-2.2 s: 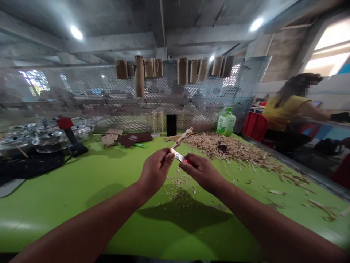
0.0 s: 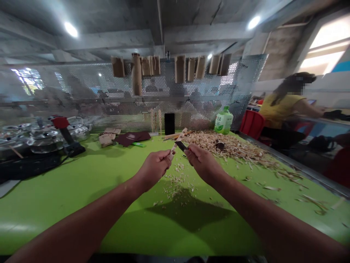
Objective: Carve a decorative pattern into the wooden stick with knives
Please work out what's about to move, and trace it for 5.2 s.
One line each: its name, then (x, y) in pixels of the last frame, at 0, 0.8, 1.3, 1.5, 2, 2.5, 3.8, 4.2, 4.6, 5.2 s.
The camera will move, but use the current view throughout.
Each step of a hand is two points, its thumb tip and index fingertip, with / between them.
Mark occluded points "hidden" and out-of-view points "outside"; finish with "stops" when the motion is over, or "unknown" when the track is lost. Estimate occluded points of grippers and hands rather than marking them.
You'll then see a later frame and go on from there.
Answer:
carved wooden stick: (176, 145) (176, 150) (175, 152) (175, 151) (172, 141) (174, 143) (174, 144) (174, 143) (176, 145) (175, 146)
left hand: (175, 156)/(172, 165) (173, 160)/(168, 169) (175, 158)/(172, 169) (174, 156)/(173, 166) (172, 152)/(175, 150) (173, 153)/(177, 154) (174, 155)/(177, 158) (174, 153)/(177, 155) (175, 155)/(174, 165) (175, 156)/(177, 161)
right hand: (185, 151)/(192, 159) (184, 153)/(192, 161) (183, 153)/(191, 161) (183, 153)/(191, 161) (183, 153)/(182, 153) (188, 149)/(190, 159) stops

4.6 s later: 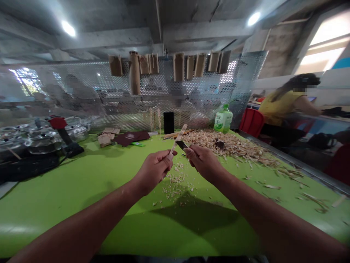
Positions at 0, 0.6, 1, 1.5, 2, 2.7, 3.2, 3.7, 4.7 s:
left hand: (174, 155)/(173, 165) (174, 156)/(176, 160) (173, 154)/(176, 157) (176, 158)/(175, 167) (173, 155)/(175, 159) (175, 160)/(174, 166) (174, 156)/(173, 166) (176, 159)/(174, 168) (172, 152)/(173, 155)
right hand: (185, 149)/(191, 160) (186, 147)/(190, 160) (186, 147)/(192, 160) (183, 150)/(189, 163) (185, 149)/(191, 161) (181, 152)/(190, 164) (185, 149)/(192, 161) (183, 151)/(190, 162) (181, 155)/(180, 154)

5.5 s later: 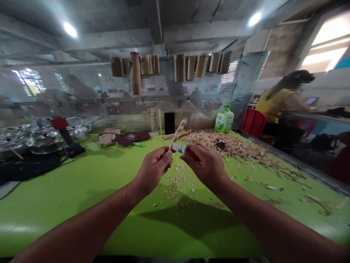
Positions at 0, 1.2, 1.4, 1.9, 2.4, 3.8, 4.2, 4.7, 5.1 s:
carved wooden stick: (174, 140) (172, 140) (173, 140) (174, 141) (174, 144) (176, 151) (174, 144) (175, 151) (174, 145)
left hand: (173, 152)/(172, 161) (173, 151)/(174, 155) (173, 152)/(175, 156) (174, 153)/(176, 157) (173, 153)/(177, 154) (177, 157)/(173, 168) (174, 154)/(173, 163) (176, 157)/(175, 167) (174, 154)/(171, 164)
right hand: (182, 156)/(184, 152) (181, 157)/(181, 156) (181, 156)/(180, 154) (184, 155)/(183, 154) (187, 150)/(189, 162) (184, 152)/(190, 165) (188, 148)/(193, 161) (184, 152)/(191, 165) (187, 151)/(193, 161)

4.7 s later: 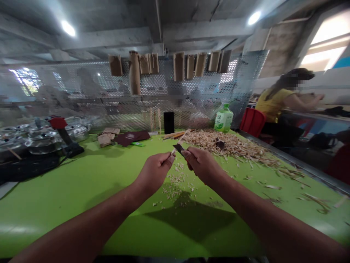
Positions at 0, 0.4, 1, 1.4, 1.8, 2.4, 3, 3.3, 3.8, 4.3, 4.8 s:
carved wooden stick: (174, 150) (173, 144) (172, 142) (173, 142) (173, 142) (173, 144) (177, 146) (178, 146) (175, 143) (174, 141) (177, 145)
red and black utility knife: (184, 153) (187, 149) (185, 152) (186, 152) (198, 143) (193, 148) (194, 147) (194, 151) (194, 145) (191, 146) (190, 145)
left hand: (175, 157)/(174, 166) (173, 154)/(171, 163) (173, 153)/(175, 155) (173, 154)/(175, 156) (174, 154)/(175, 156) (175, 157)/(174, 159) (177, 158)/(177, 162) (177, 158)/(176, 163) (175, 155)/(175, 158) (173, 156)/(173, 159) (174, 159)/(175, 163)
right hand: (183, 151)/(190, 164) (186, 150)/(192, 160) (182, 155)/(179, 155) (183, 154)/(185, 160) (191, 145)/(196, 153) (187, 149)/(190, 156) (186, 148)/(195, 158) (186, 149)/(191, 159) (189, 146)/(195, 155) (187, 148)/(192, 156) (187, 149)/(190, 155)

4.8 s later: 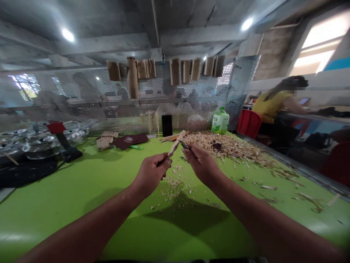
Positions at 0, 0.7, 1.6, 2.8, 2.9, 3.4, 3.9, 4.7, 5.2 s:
carved wooden stick: (174, 148) (172, 147) (181, 158) (175, 151) (178, 154) (167, 143) (167, 143) (172, 145) (175, 147)
red and black utility knife: (187, 148) (185, 153) (197, 153) (206, 144) (205, 144) (192, 145) (178, 158) (178, 160) (178, 162)
left hand: (172, 161)/(173, 165) (173, 161)/(173, 157) (182, 170)/(180, 170) (159, 156)/(157, 161) (164, 162)/(164, 170) (168, 155)/(169, 155) (168, 155)/(170, 157) (172, 160)/(172, 160) (173, 163)/(169, 164)
right hand: (184, 151)/(188, 157) (180, 155)/(186, 162) (187, 146)/(192, 151) (192, 145)/(197, 144) (192, 146)/(196, 145) (184, 141)/(189, 149) (173, 162)/(179, 165) (172, 164)/(180, 166) (173, 168)/(176, 166)

